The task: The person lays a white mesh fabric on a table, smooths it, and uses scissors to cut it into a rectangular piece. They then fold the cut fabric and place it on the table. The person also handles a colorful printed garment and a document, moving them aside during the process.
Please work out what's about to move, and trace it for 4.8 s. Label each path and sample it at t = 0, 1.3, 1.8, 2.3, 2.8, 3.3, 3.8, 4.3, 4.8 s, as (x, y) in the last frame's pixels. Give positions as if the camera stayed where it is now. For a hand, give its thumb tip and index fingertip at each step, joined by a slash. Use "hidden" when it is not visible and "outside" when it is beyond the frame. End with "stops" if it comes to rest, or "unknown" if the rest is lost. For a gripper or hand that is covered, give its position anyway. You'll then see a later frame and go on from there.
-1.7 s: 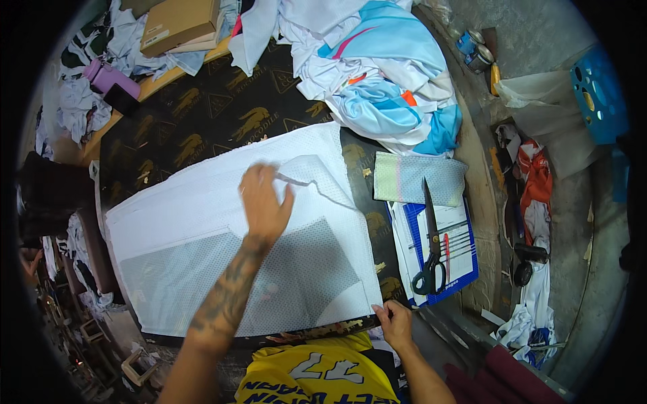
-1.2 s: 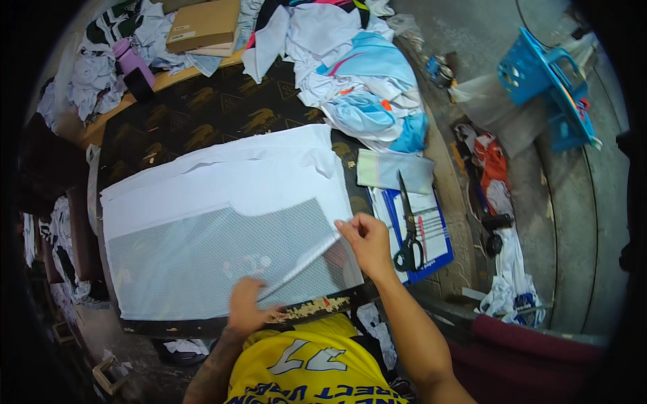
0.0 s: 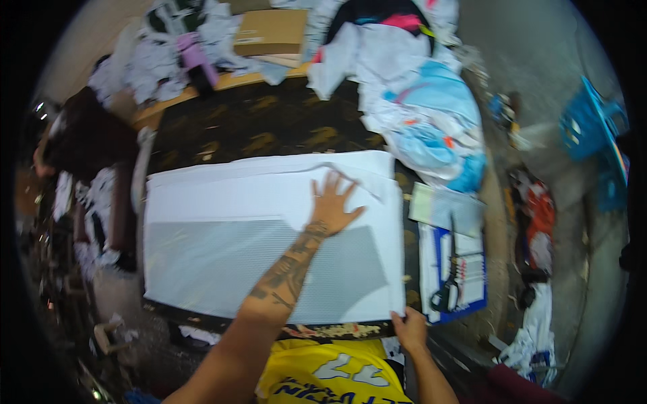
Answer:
large white mesh fabric panel: (265, 258) (235, 256) (246, 262) (258, 261) (258, 261) (258, 261) (272, 264) stops
black tailor's scissors: (450, 273) hidden hidden (450, 271) (450, 323) (369, 351) (371, 342) (361, 339) (356, 324)
left hand: (363, 210)/(354, 184) (161, 296)/(157, 297) (179, 269)/(163, 251) (323, 255)/(328, 236) (350, 311)/(349, 303) (346, 324)/(352, 314) (343, 330)/(352, 324) (333, 324)/(339, 321) (331, 324)/(340, 321)
right hand: (393, 314)/(397, 313) (328, 309)/(326, 322) (346, 323)/(354, 338) (441, 304)/(457, 292) (422, 354)/(432, 345) (352, 378)/(362, 375) (344, 371)/(360, 371) (329, 365)/(334, 367) (318, 347)/(324, 357)

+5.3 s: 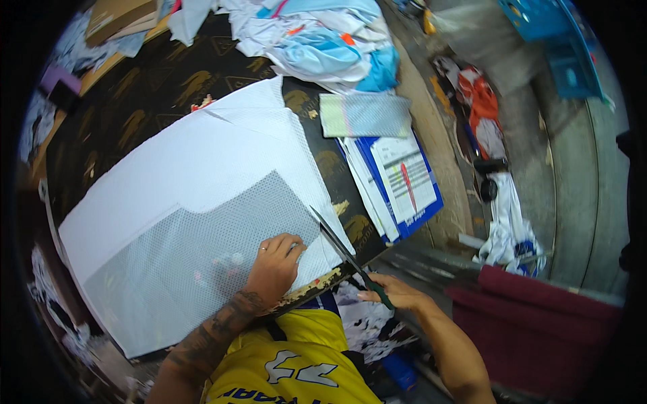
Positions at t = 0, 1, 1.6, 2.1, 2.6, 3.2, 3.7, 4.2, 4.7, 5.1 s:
large white mesh fabric panel: (197, 265) (199, 269) (192, 271) (191, 274) (193, 273) (189, 273) (180, 276) (184, 281) (177, 280) (179, 282)
black tailor's scissors: (351, 260) (327, 232) (363, 197) (311, 152) (308, 157) (285, 174) (267, 201) (244, 223) (251, 211) (210, 185)
left hand: (295, 265)/(305, 248) (300, 270)/(305, 252) (269, 206)/(258, 191) (315, 230)/(303, 212) (316, 229)/(303, 210) (318, 227)/(303, 209) (291, 261)/(284, 250) (265, 294)/(263, 286) (219, 262)/(209, 248) (213, 252)/(197, 236)
right hand: (358, 296)/(369, 293) (333, 275)/(354, 274) (389, 218)/(407, 210) (354, 156)/(354, 133) (350, 163)/(353, 136) (325, 187)/(333, 158) (298, 230)/(320, 200) (264, 264)/(292, 240) (269, 240)/(306, 218) (232, 199)/(250, 169)

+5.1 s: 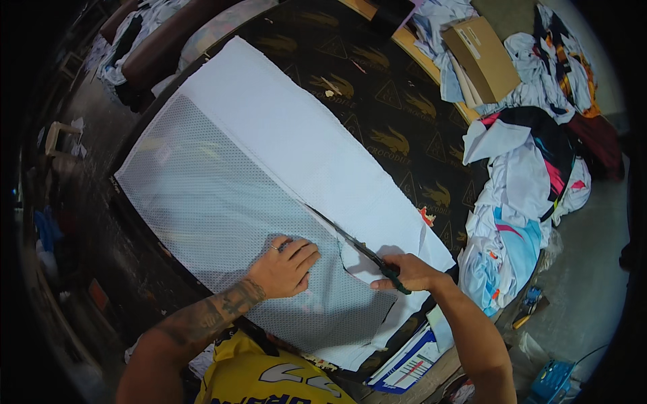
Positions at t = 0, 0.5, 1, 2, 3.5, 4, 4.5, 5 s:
large white mesh fabric panel: (238, 227) (232, 221) (234, 217) (239, 219) (272, 249) (271, 240) (282, 242) (275, 245)
black tailor's scissors: (364, 249) (346, 236) (314, 202) (281, 167) (362, 369) outside (263, 368) (253, 356)
white fabric offcut: (313, 141) (313, 141) (313, 141) (313, 141) (389, 223) outside hidden hidden
left hand: (306, 275)/(313, 254) (310, 277)/(318, 255) (315, 283)/(323, 258) (319, 287)/(328, 263) (365, 216)/(363, 166) (325, 340)/(336, 339) (331, 317)/(344, 314) (375, 289)/(391, 287)
right hand: (372, 286)/(389, 278) (347, 276)/(375, 270) (312, 242)/(348, 241) (278, 206)/(314, 204) (348, 368)/(351, 380) outside (229, 366)/(226, 370) (218, 352)/(216, 354)

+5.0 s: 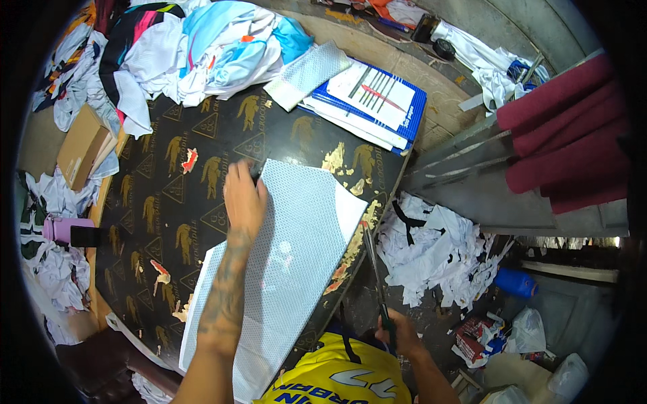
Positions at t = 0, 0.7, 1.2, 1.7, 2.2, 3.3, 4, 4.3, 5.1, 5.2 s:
large white mesh fabric panel: (268, 278) (270, 278) (270, 273) (272, 274) (275, 270) (271, 275) (267, 279) (264, 279) (257, 291) (257, 291)
black tailor's scissors: (380, 291) (351, 285) (346, 276) (338, 254) (333, 239) (357, 206) (358, 136) (364, 149) stops
left hand: (265, 187)/(258, 172) (308, 267)/(298, 256) (303, 270)/(289, 252) (302, 272)/(290, 253) (304, 272)/(291, 253) (305, 263)/(293, 250) (321, 253)/(314, 255) (304, 252)/(301, 255) (311, 275)/(305, 275) (314, 277)/(309, 277)
right hand: (372, 332)/(381, 329) (339, 321)/(348, 309) (333, 313)/(343, 314) (322, 294)/(331, 301) (319, 281)/(333, 289) (356, 238)/(372, 247) (374, 184)/(365, 174) (344, 180)/(336, 177) (314, 65)/(307, 58) (321, 59)/(314, 53)

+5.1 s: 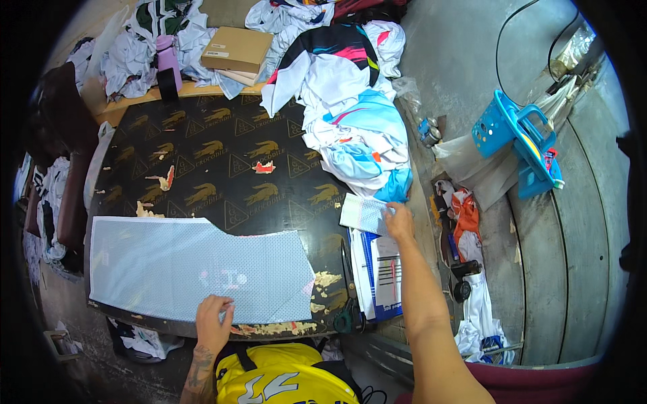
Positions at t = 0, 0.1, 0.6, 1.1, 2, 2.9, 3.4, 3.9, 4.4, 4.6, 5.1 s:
large white mesh fabric panel: (197, 271) (197, 271) (197, 271) (197, 271) (197, 271) (197, 271) (186, 268) (127, 286) (145, 278) (148, 249) (143, 235)
small mesh piece with yellow-green band: (367, 214) (370, 215) (371, 217) (308, 219) (250, 198) (258, 197) (305, 192) (305, 192) (305, 192) (305, 192) (257, 234)
left hand: (234, 309)/(232, 304) (234, 312)/(231, 308) (317, 251)/(317, 234) (277, 210)/(279, 198) (213, 219)/(202, 205) (222, 217)/(213, 202) (251, 301)/(246, 291) (156, 334)/(166, 338) (142, 269)/(123, 254) (154, 232)/(143, 206) (261, 263)/(257, 240)
right hand: (388, 215)/(390, 206) (396, 216)/(397, 207) (404, 219)/(402, 214) (369, 210)/(367, 205) (293, 227)/(301, 231) (309, 212)/(313, 207) (307, 236)/(314, 228) (171, 225)/(179, 223) (196, 271)/(197, 250) (222, 256)/(231, 244) (272, 282)/(277, 260)

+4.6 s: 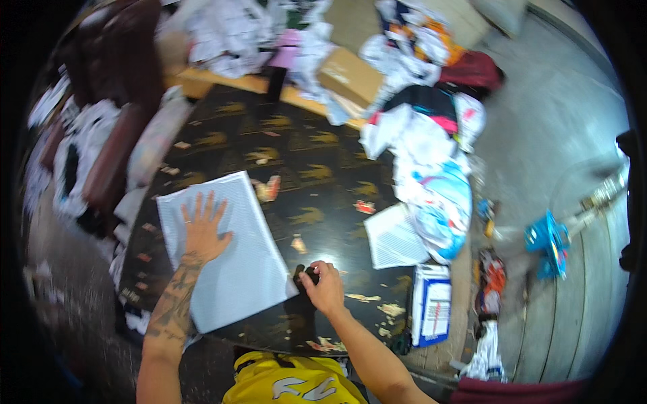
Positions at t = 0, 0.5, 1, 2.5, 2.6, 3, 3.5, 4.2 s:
large white mesh fabric panel: (224, 252) (221, 237) (221, 237) (219, 232) (218, 194) (224, 112) (233, 112) (238, 119)
small mesh piece with yellow-green band: (394, 238) (350, 265) (330, 289) hidden hidden hidden hidden hidden
black smartphone: (276, 84) (276, 84) (276, 84) (276, 84) (276, 84) (276, 84) (299, 85) (285, 82)
left hand: (237, 237)/(229, 206) (346, 289)/(346, 269) (303, 262)/(304, 255) (187, 227)/(172, 221) (185, 194)/(172, 187) (215, 111)/(213, 91) (239, 122)/(237, 105) (251, 132)/(247, 112)
right hand: (310, 276)/(320, 267) (352, 307)/(358, 289) (362, 260)/(359, 247) (257, 212)/(270, 207) (258, 184)/(269, 181) (262, 111)/(295, 108) (287, 93)/(313, 92) (273, 89)/(296, 86)

